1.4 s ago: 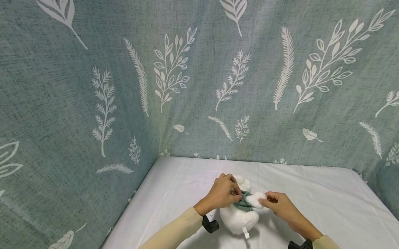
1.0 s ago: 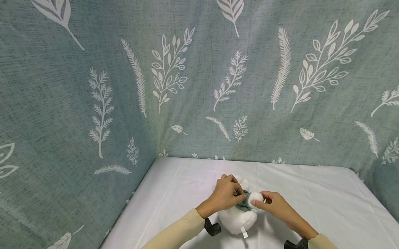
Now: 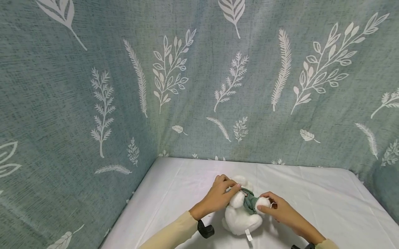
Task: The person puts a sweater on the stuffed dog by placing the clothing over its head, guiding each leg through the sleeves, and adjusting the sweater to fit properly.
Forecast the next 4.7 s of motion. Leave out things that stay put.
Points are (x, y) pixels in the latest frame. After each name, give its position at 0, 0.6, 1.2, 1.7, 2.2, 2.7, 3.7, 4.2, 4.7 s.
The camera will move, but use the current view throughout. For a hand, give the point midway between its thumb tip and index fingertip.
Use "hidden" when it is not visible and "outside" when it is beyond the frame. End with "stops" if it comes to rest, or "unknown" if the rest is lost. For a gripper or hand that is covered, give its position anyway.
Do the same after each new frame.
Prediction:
green dog sweater: (249, 201) (245, 196) (243, 194) (243, 194) (239, 193) (238, 194) (239, 196) stops
left hand: (235, 187) (225, 195) (225, 196) (228, 192) (229, 196) (227, 190) (227, 192) (232, 193) (231, 196)
right hand: (252, 201) (253, 196) (237, 195) (232, 198) (231, 197) (235, 192) stops

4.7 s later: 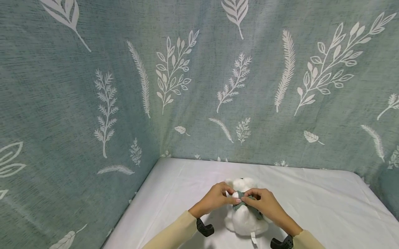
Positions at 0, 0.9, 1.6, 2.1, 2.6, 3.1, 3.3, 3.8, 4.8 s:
white stuffed dog: (245, 209) (243, 208) (243, 207) (243, 208) (241, 207) (240, 206) (239, 206) (237, 205) (240, 193)
left hand: (233, 197) (229, 191) (229, 194) (229, 193) (228, 193) (224, 193) (222, 192) (219, 192) (228, 190)
right hand: (236, 197) (241, 198) (241, 199) (240, 199) (239, 203) (236, 205) (243, 190) (246, 199) (241, 196)

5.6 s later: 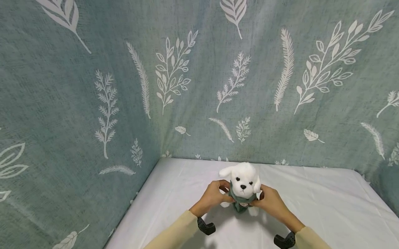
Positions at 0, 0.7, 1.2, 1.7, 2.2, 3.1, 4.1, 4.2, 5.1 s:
white stuffed dog: (242, 188) (239, 194) (239, 195) (241, 196) (242, 198) (243, 201) (235, 200) stops
green dog sweater: (241, 201) (239, 210) (240, 210) (241, 211) (242, 211) (246, 207) (236, 203) stops
left hand: (228, 194) (229, 198) (222, 183) (239, 179) (245, 186) (242, 187) (227, 187) (229, 188) (231, 186)
right hand: (245, 196) (243, 200) (248, 199) (249, 201) (249, 201) (251, 202) (250, 200) (248, 199) (247, 201)

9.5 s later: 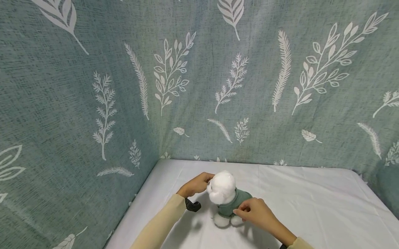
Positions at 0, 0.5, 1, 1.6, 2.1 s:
white stuffed dog: (229, 199) (229, 198) (231, 199) (240, 193) (248, 192)
green dog sweater: (234, 203) (235, 203) (238, 201) (240, 207) (244, 207)
left hand: (213, 183) (216, 189) (220, 190) (230, 196) (236, 196)
right hand: (229, 212) (225, 213) (229, 210) (243, 198) (250, 196)

